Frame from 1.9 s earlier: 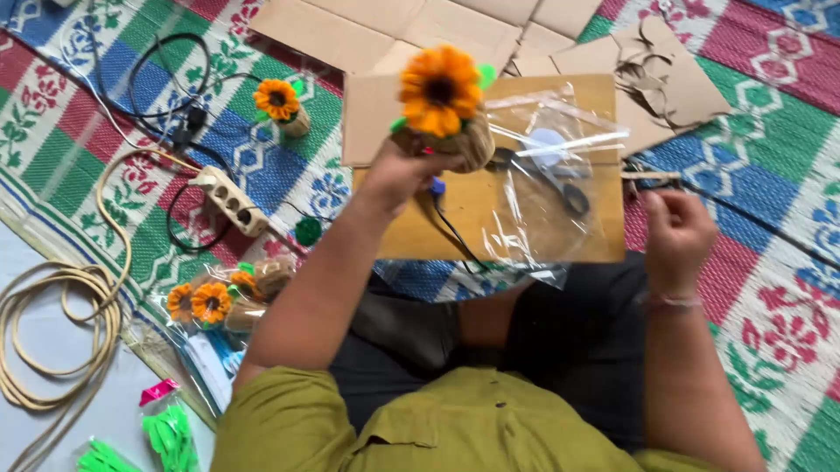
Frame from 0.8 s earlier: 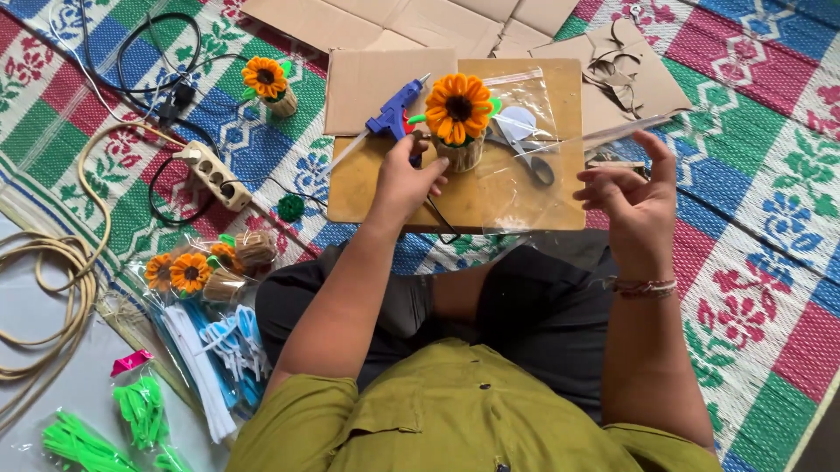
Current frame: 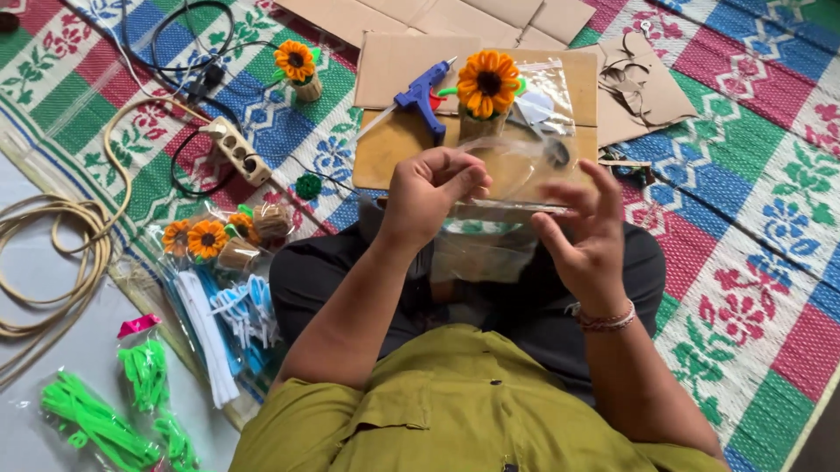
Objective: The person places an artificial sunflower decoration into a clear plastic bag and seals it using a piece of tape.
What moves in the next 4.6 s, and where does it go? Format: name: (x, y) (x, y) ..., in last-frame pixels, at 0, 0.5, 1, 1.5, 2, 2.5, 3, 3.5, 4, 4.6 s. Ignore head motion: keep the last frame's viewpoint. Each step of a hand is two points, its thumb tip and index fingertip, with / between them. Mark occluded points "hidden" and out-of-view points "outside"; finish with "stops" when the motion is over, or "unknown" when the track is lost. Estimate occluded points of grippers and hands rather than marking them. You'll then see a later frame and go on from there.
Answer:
clear plastic bag: (488, 220) (522, 263) (494, 251) (468, 216) (439, 190) (462, 153) (464, 161) (459, 154) (440, 178) (444, 151)
left hand: (482, 172)/(482, 166) (513, 255)/(504, 243) (499, 285)/(503, 225) (459, 243)/(480, 180) (441, 206)/(448, 165) (429, 221)/(430, 200) (425, 225)/(416, 214) (406, 207)/(404, 202) (427, 180)/(449, 137) (410, 157)/(411, 156)
right hand: (535, 221)/(589, 160) (522, 274)/(546, 246) (521, 272)/(505, 253) (481, 193)/(444, 167) (505, 140)/(440, 98) (533, 68)/(470, 42) (542, 76)/(502, 80) (520, 106)/(510, 102) (491, 155)/(479, 172) (503, 106)/(495, 120)

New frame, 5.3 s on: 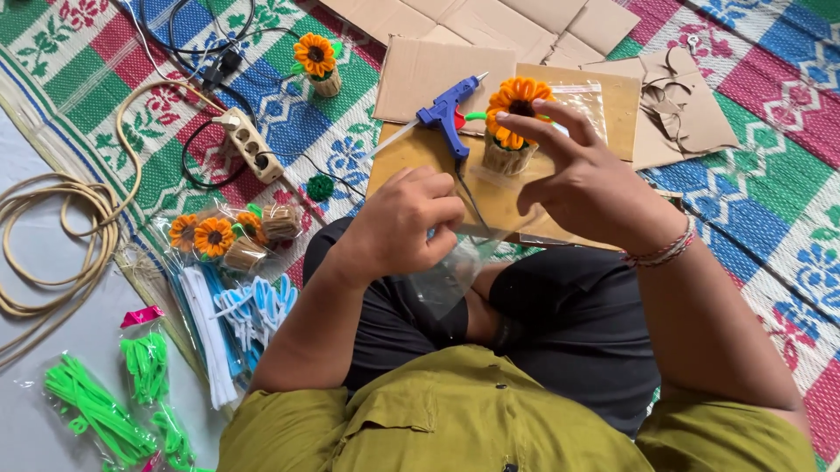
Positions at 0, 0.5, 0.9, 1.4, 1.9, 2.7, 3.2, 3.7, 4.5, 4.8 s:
orange artificial sunflower in a small pot: (516, 127) (516, 127) (516, 127) (506, 133) (543, 108) (529, 106) (513, 133) (510, 144) (498, 181) (496, 201)
clear plastic bag: (462, 243) (457, 241) (444, 210) (447, 203) (449, 198) (435, 246) (429, 266) (423, 275) (431, 259) (440, 254)
left hand: (447, 224)/(444, 225) (440, 224)/(440, 223) (426, 199)/(425, 199) (429, 196)/(437, 190) (432, 191)/(437, 183) (461, 186)/(473, 177) (455, 187)/(463, 179) (470, 197)/(462, 175) (491, 232)/(476, 160) (499, 239)/(485, 171)
right hand: (549, 192)/(530, 211) (536, 222)/(518, 192) (533, 146)/(544, 42) (516, 152)/(507, 129) (549, 123)/(537, 98) (534, 119)/(527, 103) (516, 134)/(515, 140) (514, 142)/(507, 124) (509, 204)/(520, 181) (498, 181)/(498, 155)

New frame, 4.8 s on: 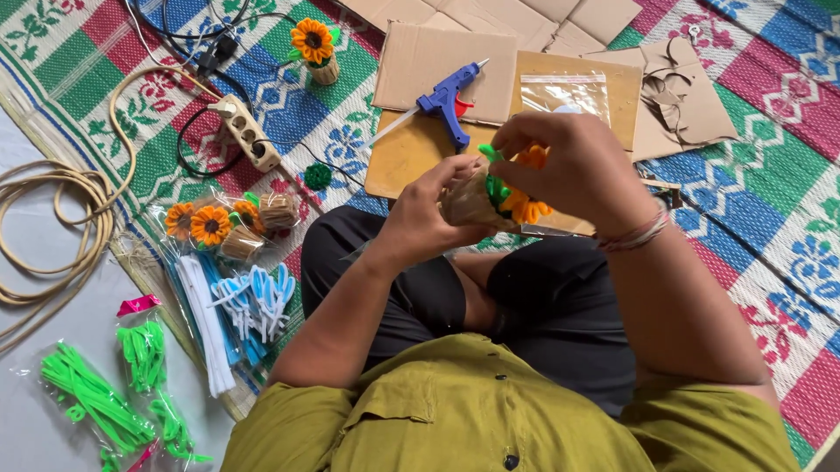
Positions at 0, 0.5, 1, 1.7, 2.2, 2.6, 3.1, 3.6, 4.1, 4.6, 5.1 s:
orange artificial sunflower in a small pot: (499, 194) (479, 200) (473, 202) (467, 205) (493, 180) (489, 169) (481, 175) (473, 176) (466, 169) (468, 169) (476, 180)
left hand: (500, 233)/(487, 163) (490, 231)/(478, 169) (490, 232)/(482, 169) (489, 233)/(476, 187) (474, 227)/(475, 161) (465, 214)/(461, 150) (473, 216)/(459, 137) (475, 219)/(459, 147) (480, 187)/(427, 139) (470, 185)/(461, 174) (477, 196)/(473, 204)
right hand: (500, 173)/(501, 146) (493, 162)/(491, 170) (492, 172)/(482, 177) (487, 183)/(462, 172) (548, 178)/(539, 135) (550, 190)/(544, 172) (520, 201)/(515, 185) (494, 200)/(496, 191) (489, 188)/(484, 180) (490, 179)/(484, 175) (496, 198)/(493, 191)

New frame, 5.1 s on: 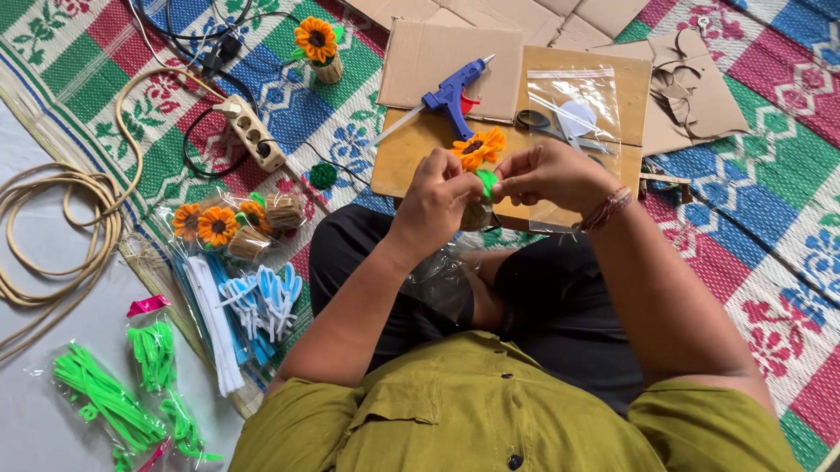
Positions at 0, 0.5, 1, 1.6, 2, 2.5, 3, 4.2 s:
orange artificial sunflower in a small pot: (479, 176) (478, 181) (482, 186) (480, 222) (471, 221) (461, 215) (486, 198) (498, 198)
clear plastic bag: (446, 256) (446, 262) (449, 263) (442, 280) (441, 273) (446, 269) (465, 260) (462, 262)
left hand: (480, 192)/(476, 199) (481, 190)/(477, 196) (486, 195)/(482, 199) (482, 192)/(484, 203) (484, 201)/(455, 180) (451, 269)/(438, 171) (483, 256)/(480, 200) (495, 236)/(496, 193)
right hand: (499, 194)/(497, 187) (492, 195)/(495, 191) (497, 196)/(494, 192) (490, 190)/(482, 186) (491, 203)/(482, 200) (482, 203)/(474, 207) (497, 188)/(503, 137) (504, 200)/(513, 154)

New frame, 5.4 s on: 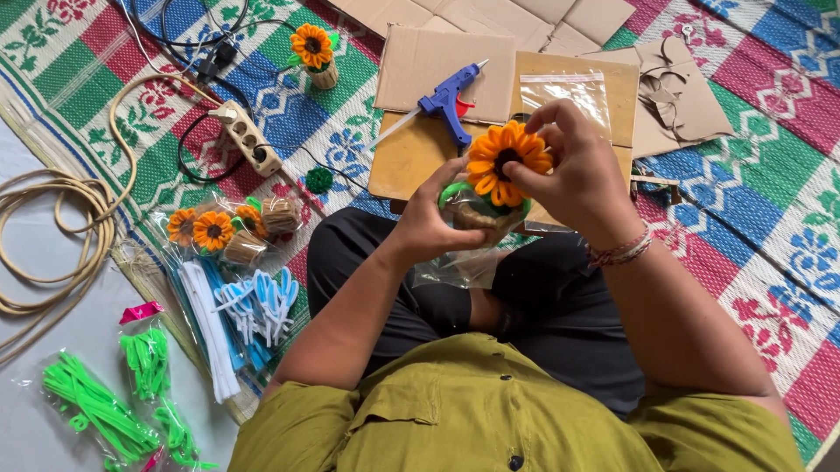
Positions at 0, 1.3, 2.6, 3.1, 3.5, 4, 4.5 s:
orange artificial sunflower in a small pot: (497, 182) (495, 209) (501, 167) (486, 153) (489, 171) (490, 182) (494, 188)
clear plastic bag: (466, 246) (466, 261) (462, 230) (457, 238) (460, 256) (461, 258) (474, 259)
left hand: (490, 241)/(483, 168) (497, 252)/(497, 151) (486, 141)/(501, 128) (450, 122)/(478, 107) (456, 146)/(508, 126) (503, 216)/(495, 99) (506, 220)/(501, 96)
right hand: (511, 170)/(529, 126) (485, 191)/(493, 166) (515, 163)/(519, 125) (549, 155)/(548, 119) (537, 188)/(543, 178) (540, 216)/(540, 207) (528, 216)/(529, 216)

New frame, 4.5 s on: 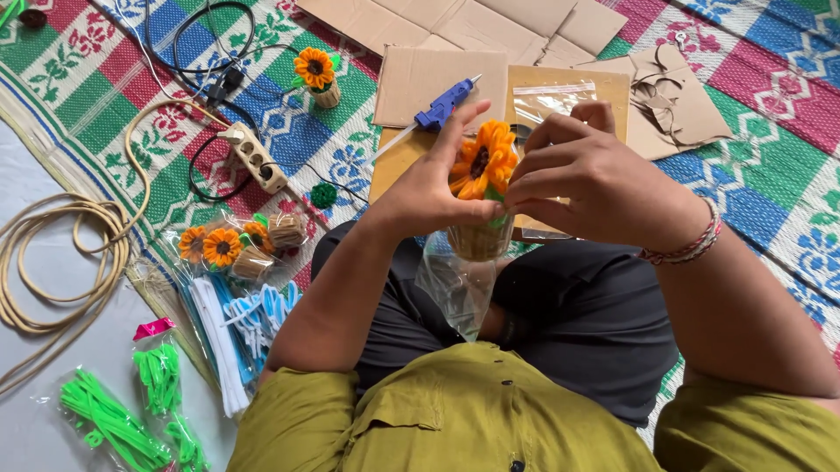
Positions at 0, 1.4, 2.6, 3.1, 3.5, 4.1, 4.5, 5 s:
orange artificial sunflower in a small pot: (483, 186) (482, 174) (491, 176) (485, 188) (491, 190) (493, 198) (486, 202) (509, 188)
clear plastic bag: (467, 256) (467, 247) (463, 241) (471, 224) (474, 212) (476, 213) (473, 216) (477, 223)
left hand: (497, 217)/(487, 100) (500, 199)/(475, 86) (473, 158)/(483, 129) (456, 134)/(481, 126) (477, 131)/(499, 124) (493, 147)/(510, 141) (486, 139)/(504, 137) (502, 224)/(510, 188)
right hand: (516, 211)/(517, 211) (516, 206)/(518, 199) (550, 198)/(553, 193) (544, 222)/(546, 201) (514, 172)/(512, 146) (514, 176)/(499, 171) (506, 181)/(492, 175) (533, 157)/(515, 139)

